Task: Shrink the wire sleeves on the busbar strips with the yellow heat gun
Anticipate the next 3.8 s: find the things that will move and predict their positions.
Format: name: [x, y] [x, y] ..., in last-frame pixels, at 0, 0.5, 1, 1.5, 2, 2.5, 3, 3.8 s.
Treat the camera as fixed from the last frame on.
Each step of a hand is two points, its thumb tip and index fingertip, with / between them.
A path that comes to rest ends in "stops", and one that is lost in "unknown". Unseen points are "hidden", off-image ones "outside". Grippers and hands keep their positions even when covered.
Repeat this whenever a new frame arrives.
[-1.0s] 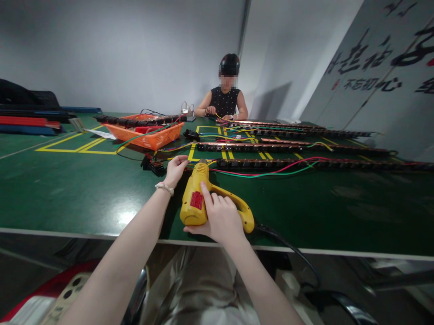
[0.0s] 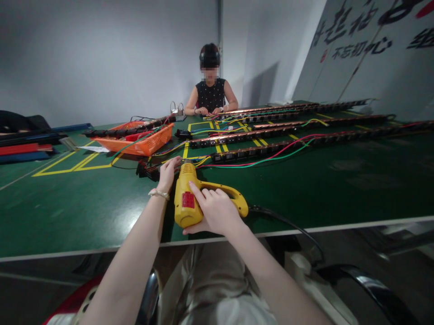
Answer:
yellow heat gun: [195, 196] [212, 191] [202, 192] [188, 197] [191, 196] [206, 194] [215, 191] [187, 195]
left hand: [177, 158]/[182, 158] [173, 155]/[181, 157] [169, 154]/[182, 158] stops
right hand: [182, 230]/[192, 182] [199, 225]/[210, 176] [187, 227]/[202, 179] [174, 231]/[187, 183] [177, 229]/[188, 184] [193, 229]/[203, 180] [201, 228]/[213, 177] [169, 232]/[185, 183]

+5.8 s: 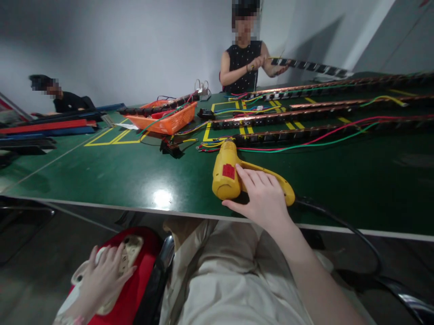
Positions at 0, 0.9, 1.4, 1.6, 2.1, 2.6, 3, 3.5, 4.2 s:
smartphone in beige case: [121, 269] [133, 250] [100, 249] [144, 263] [160, 267] [170, 264] [180, 267] [185, 265] [178, 265]
left hand: [133, 264]/[123, 244] [133, 255]/[140, 243] [81, 243]/[101, 210] [114, 235]/[154, 214] [125, 233]/[191, 244] [143, 217]/[200, 227] [146, 220]/[201, 219] [153, 215]/[207, 213] [148, 219]/[203, 214]
right hand: [224, 199]/[238, 166] [230, 195]/[243, 160] [207, 220]/[210, 185] [179, 251]/[181, 198] [161, 269]/[172, 196] [174, 259]/[184, 229] [179, 253]/[189, 199] [193, 257]/[190, 218] [194, 277]/[188, 198]

